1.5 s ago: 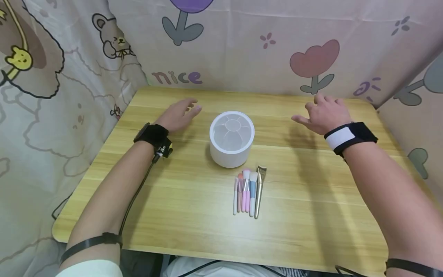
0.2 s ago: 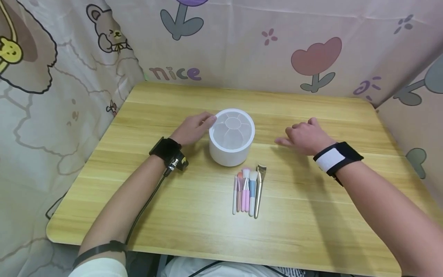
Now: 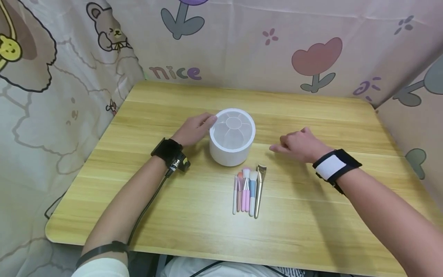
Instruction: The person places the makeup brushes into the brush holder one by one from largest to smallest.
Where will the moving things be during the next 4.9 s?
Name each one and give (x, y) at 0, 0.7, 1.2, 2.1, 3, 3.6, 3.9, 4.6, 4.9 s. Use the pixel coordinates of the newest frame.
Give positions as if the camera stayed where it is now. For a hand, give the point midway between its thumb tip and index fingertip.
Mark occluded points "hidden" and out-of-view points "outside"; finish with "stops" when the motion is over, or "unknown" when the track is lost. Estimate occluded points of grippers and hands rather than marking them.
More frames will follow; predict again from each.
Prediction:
gold flat makeup brush: (260, 189) (260, 189) (260, 188) (264, 179) (272, 162) (278, 123) (270, 107) (266, 102) (271, 102)
right hand: (284, 151) (272, 178) (269, 184) (268, 175) (274, 159) (279, 122) (271, 107) (266, 102) (272, 102)

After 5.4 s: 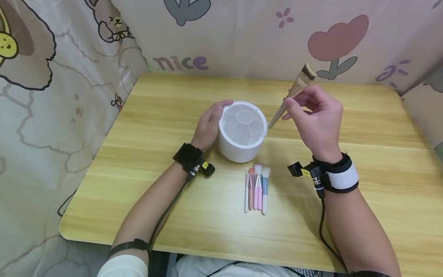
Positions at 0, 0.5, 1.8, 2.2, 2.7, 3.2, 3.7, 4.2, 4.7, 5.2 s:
left hand: (229, 103) (227, 104) (227, 104) (227, 107) (228, 106) (228, 111) stops
right hand: (293, 96) (296, 95) (298, 97) (298, 98) (299, 97) (297, 98) (297, 98) (297, 99) (297, 100) (290, 107)

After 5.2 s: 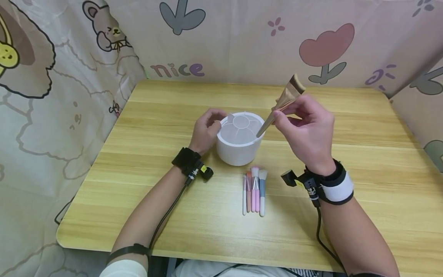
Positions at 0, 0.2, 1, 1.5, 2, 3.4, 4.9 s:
gold flat makeup brush: (280, 104) (279, 105) (262, 114) (251, 122) (247, 125) (244, 127) (226, 137)
right hand: (283, 109) (280, 111) (265, 122) (257, 129) (252, 130) (248, 131) (246, 131)

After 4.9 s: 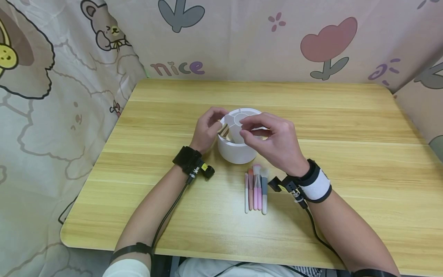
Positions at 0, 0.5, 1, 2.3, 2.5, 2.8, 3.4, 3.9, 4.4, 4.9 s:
right hand: (246, 130) (245, 131) (242, 138) (242, 149) (242, 149) (244, 151) (255, 162) (263, 175) (268, 184) (271, 185)

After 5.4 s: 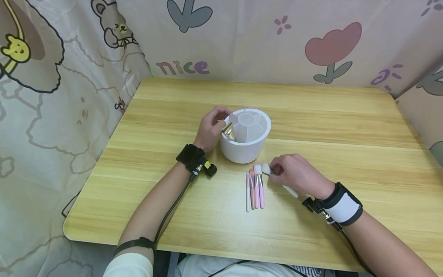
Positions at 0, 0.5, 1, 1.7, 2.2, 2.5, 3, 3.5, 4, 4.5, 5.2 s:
blue and white makeup brush: (280, 179) (281, 179) (276, 177) (262, 162) (258, 154) (259, 150) (258, 145) (262, 142) (266, 141) stops
right hand: (275, 178) (277, 178) (273, 173) (259, 160) (259, 155) (259, 150) (260, 142) (265, 140) (270, 139) stops

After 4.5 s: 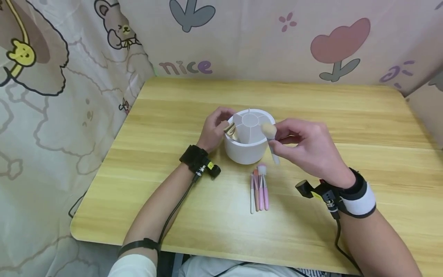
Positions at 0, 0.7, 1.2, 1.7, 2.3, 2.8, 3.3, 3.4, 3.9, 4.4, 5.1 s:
blue and white makeup brush: (273, 143) (273, 142) (276, 140) (282, 123) (278, 119) (272, 123) (265, 128) (264, 129) (262, 132) (259, 133) (254, 138)
right hand: (276, 140) (277, 138) (278, 136) (290, 119) (288, 117) (281, 120) unknown

